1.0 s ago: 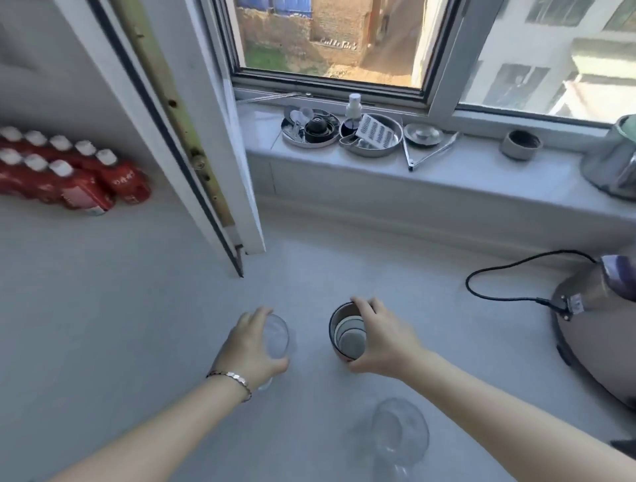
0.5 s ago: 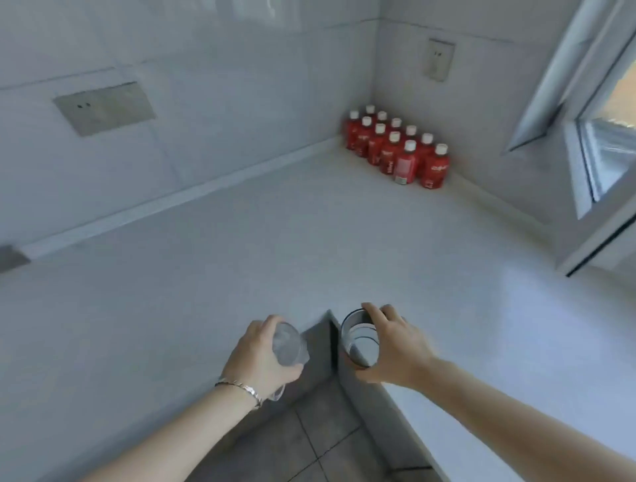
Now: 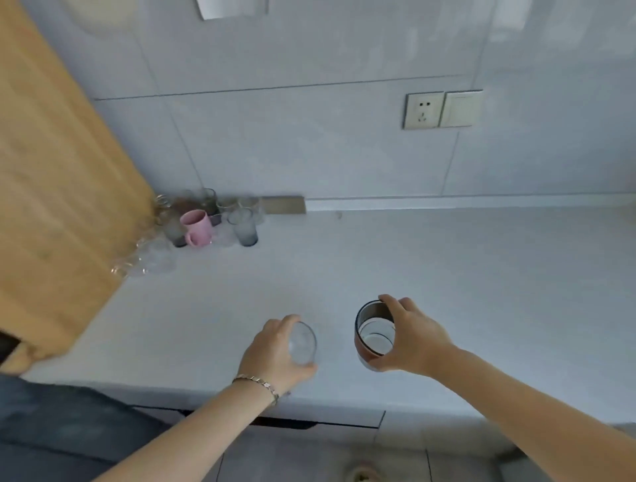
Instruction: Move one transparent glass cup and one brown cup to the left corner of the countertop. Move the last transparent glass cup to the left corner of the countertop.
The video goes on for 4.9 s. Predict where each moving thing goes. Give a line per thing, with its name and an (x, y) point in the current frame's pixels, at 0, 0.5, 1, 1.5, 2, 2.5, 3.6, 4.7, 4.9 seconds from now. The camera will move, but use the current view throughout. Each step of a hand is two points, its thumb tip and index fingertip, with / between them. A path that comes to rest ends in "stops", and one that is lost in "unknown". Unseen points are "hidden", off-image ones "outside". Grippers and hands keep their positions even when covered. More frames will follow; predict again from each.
transparent glass cup: (299, 346) (200, 273) (187, 256) (188, 260) (180, 258) stops
brown cup with orange band: (376, 335) (268, 269) (237, 269) (214, 262) (207, 254) hidden hidden (207, 254) (207, 254)
transparent glass cup with handle: hidden hidden hidden hidden hidden hidden outside (530, 457) (386, 392)
left hand: (318, 361)/(303, 314) (211, 272)/(196, 246) (192, 252)/(183, 225) (189, 258)/(183, 238) (191, 255)/(201, 236) (424, 337)/(427, 334) outside (402, 470)/(394, 455) (265, 425)/(265, 438)
right hand: (361, 357)/(375, 293) (248, 274)/(257, 234) (208, 268)/(230, 234) (183, 261)/(215, 231) (239, 274)/(255, 261) (493, 437)/(511, 428) unknown

